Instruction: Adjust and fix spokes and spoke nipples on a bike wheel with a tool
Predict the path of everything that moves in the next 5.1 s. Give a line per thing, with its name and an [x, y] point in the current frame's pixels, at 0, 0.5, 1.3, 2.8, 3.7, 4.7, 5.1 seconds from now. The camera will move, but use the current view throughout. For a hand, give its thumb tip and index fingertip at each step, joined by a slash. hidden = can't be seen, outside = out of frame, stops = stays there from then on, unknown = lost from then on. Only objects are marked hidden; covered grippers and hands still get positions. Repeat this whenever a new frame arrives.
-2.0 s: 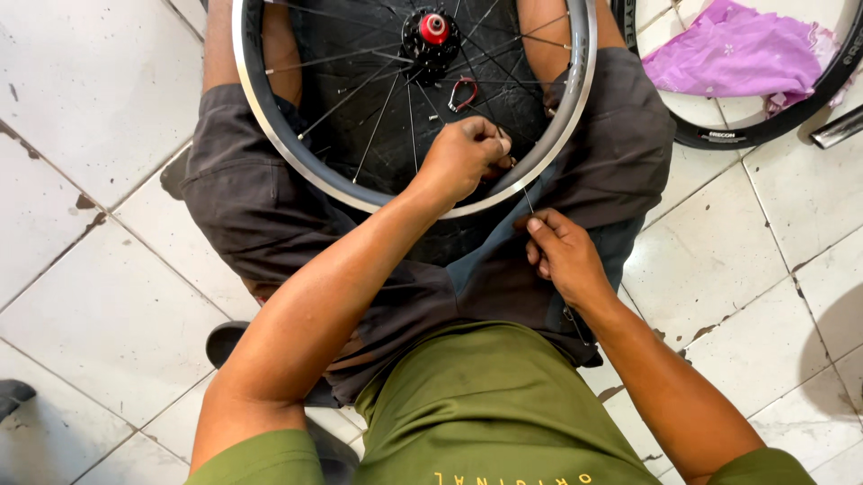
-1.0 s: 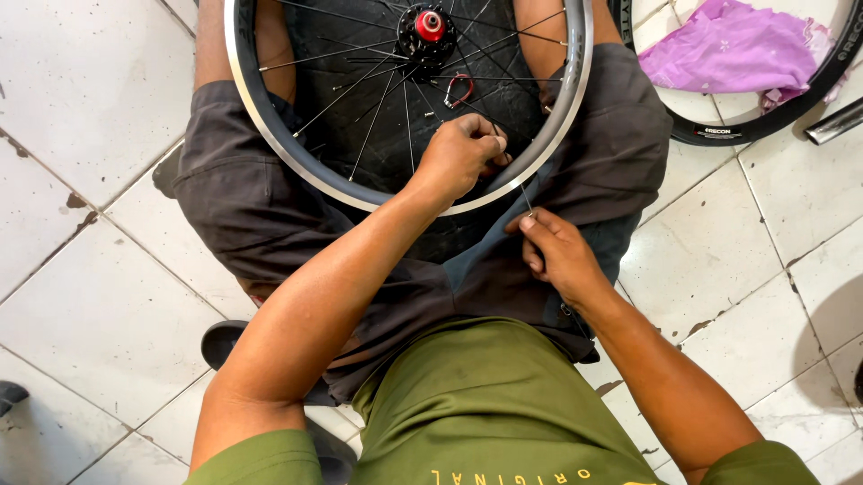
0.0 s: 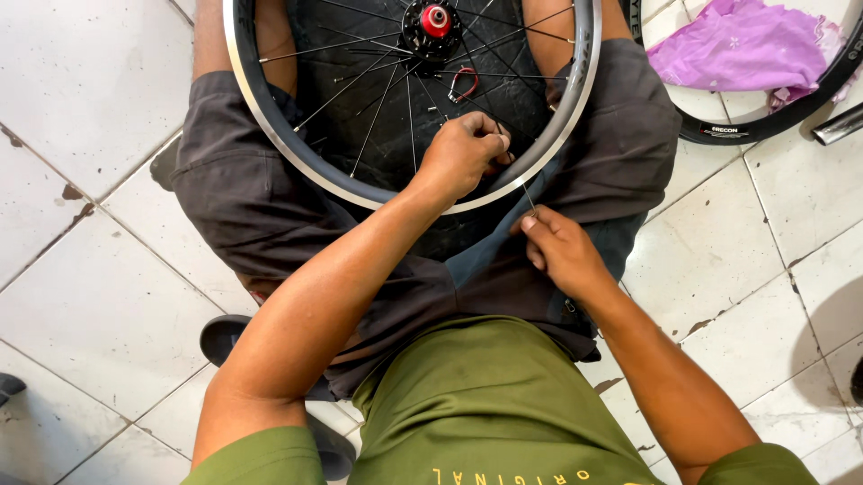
spoked bike wheel with red hub: [413, 31] [413, 30] [408, 15] [447, 62] [447, 73] stops
bent wire nipple driver tool: [556, 261] [557, 255] [553, 243] [602, 274] [602, 280] [583, 296] [598, 296]
left hand: [507, 142]/[507, 143] [509, 140]/[510, 140] [505, 137]/[504, 140] [525, 151]/[530, 159] [531, 158]/[538, 179] [532, 163]/[535, 186] [530, 166]/[533, 189]
right hand: [527, 219]/[515, 231] [533, 210]/[522, 219] [527, 203]/[514, 211] [588, 238]/[579, 232] [584, 252]/[573, 247] [560, 261]/[554, 260] [574, 256]/[570, 252]

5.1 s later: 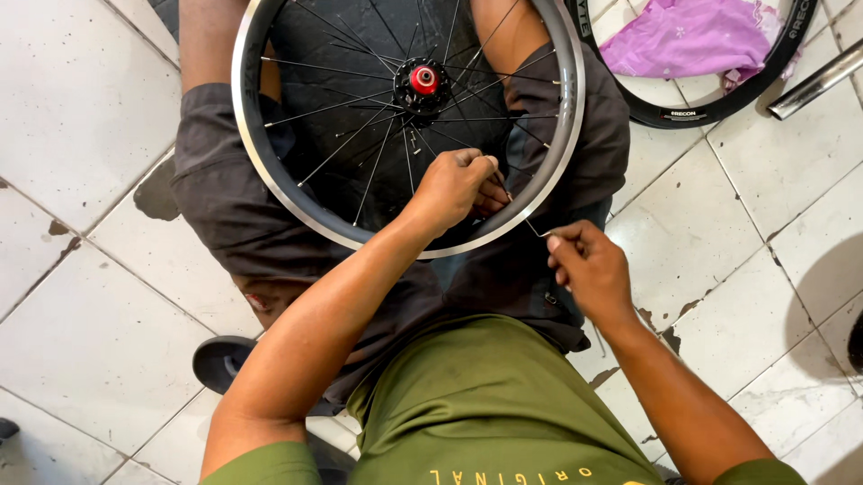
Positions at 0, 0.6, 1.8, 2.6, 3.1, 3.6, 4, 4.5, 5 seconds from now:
spoked bike wheel with red hub: [410, 88] [413, 91] [407, 87] [409, 89] [411, 88] [413, 90] [411, 84] [420, 103] [403, 99]
bent wire nipple driver tool: [572, 280] [551, 292] [551, 292] [551, 292] [551, 292] [551, 292] [563, 287] [547, 283] [567, 268]
left hand: [496, 163]/[501, 185] [503, 178]/[502, 195] [504, 202]/[492, 209] [473, 181]/[483, 185] [493, 206]/[496, 211] [497, 189]/[494, 205] [499, 198]/[492, 206] [506, 195]/[492, 203] [507, 173]/[502, 177]
right hand: [549, 247]/[545, 244] [553, 181]/[562, 161] [398, 109]/[409, 58] [392, 117]/[409, 60] [393, 118]/[409, 62] [507, 122]/[520, 102] [525, 261]/[545, 243] [516, 236]/[518, 259] [524, 234]/[538, 220]

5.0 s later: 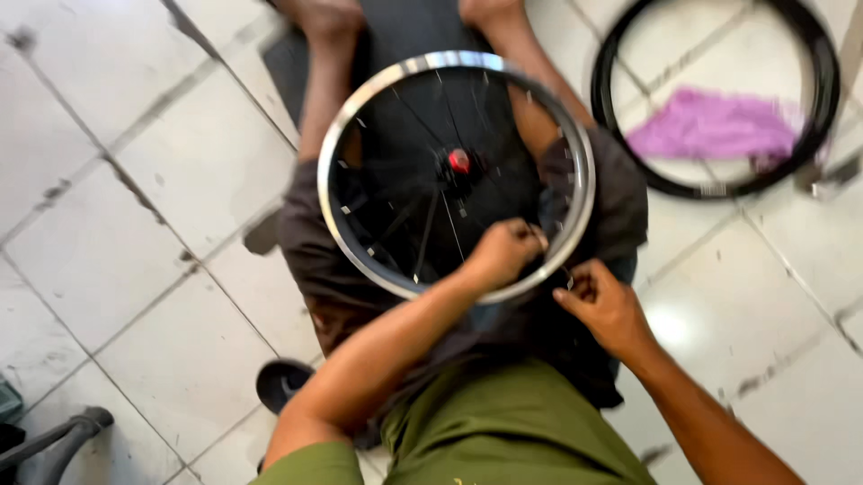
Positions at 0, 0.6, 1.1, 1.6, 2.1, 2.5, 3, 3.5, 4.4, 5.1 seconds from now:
spoked bike wheel with red hub: [456, 175] [459, 174] [459, 175] [459, 172] [459, 172] [454, 166] [465, 97] [383, 126] [402, 106] [442, 113]
bent wire nipple driver tool: [591, 313] [597, 321] [601, 319] [614, 310] [619, 310] [619, 335] [659, 349] [647, 368] [645, 387] hidden
left hand: [541, 235]/[538, 240] [551, 244]/[542, 252] [551, 248]/[546, 253] [549, 249]/[547, 254] [547, 244]/[543, 251] [545, 235]/[537, 239] [542, 165]/[535, 180] [471, 169]/[457, 189] [481, 158]/[474, 169] [501, 186]/[494, 190]
right hand: [557, 289]/[572, 278] [576, 303]/[578, 298] [580, 295]/[578, 294] [589, 289]/[588, 290] [588, 292]/[590, 289] [606, 318]/[607, 322] [648, 315]/[639, 322] [641, 333]/[638, 336] [647, 338]/[647, 347] [517, 201]/[517, 184]

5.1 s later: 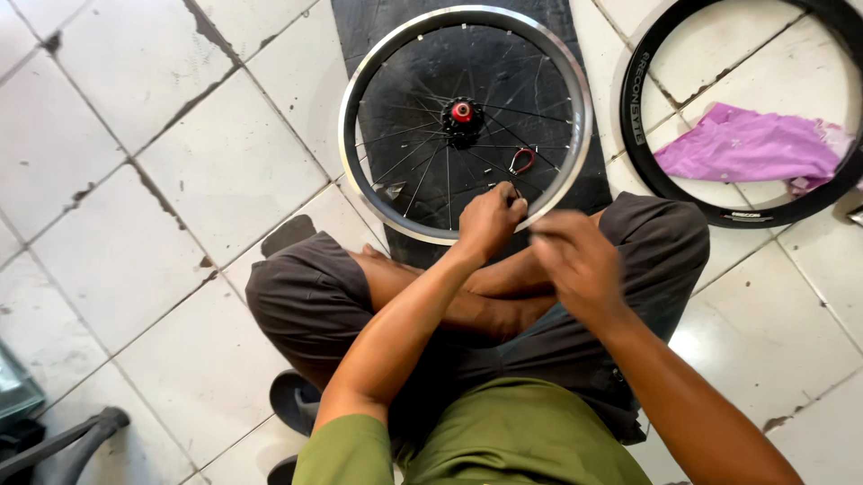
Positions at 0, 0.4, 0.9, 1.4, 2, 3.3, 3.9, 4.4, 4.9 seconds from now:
spoked bike wheel with red hub: [464, 125] [492, 147] [530, 183] [525, 236] [528, 243] [530, 240] [526, 236] [537, 237] [516, 240]
left hand: [522, 203]/[514, 205] [546, 230]/[537, 229] [448, 185]/[440, 185] [398, 173]/[394, 177] [399, 175]/[392, 171] [396, 188]/[388, 183] [411, 188]/[402, 177] [571, 300]/[565, 298] [582, 311]/[573, 317]
right hand: [542, 227]/[542, 208] [602, 149]/[612, 140] [687, 170]/[667, 153] [652, 220]/[654, 208] [553, 283]/[548, 268] [558, 269]/[549, 251] [549, 258]/[538, 252] [586, 336]/[581, 308] [644, 314]/[662, 302]

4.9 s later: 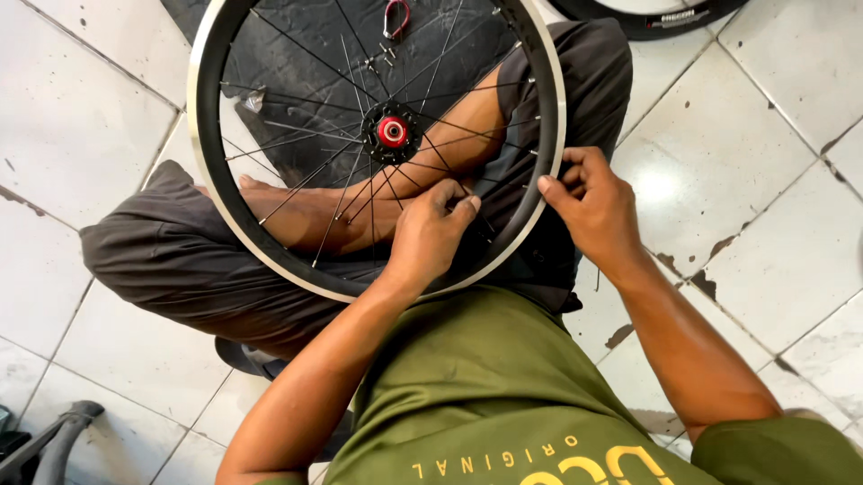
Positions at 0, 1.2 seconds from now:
left hand: [472, 194]/[469, 203] [504, 205]/[503, 199]
right hand: [544, 178]/[565, 158] [604, 200]/[608, 187]

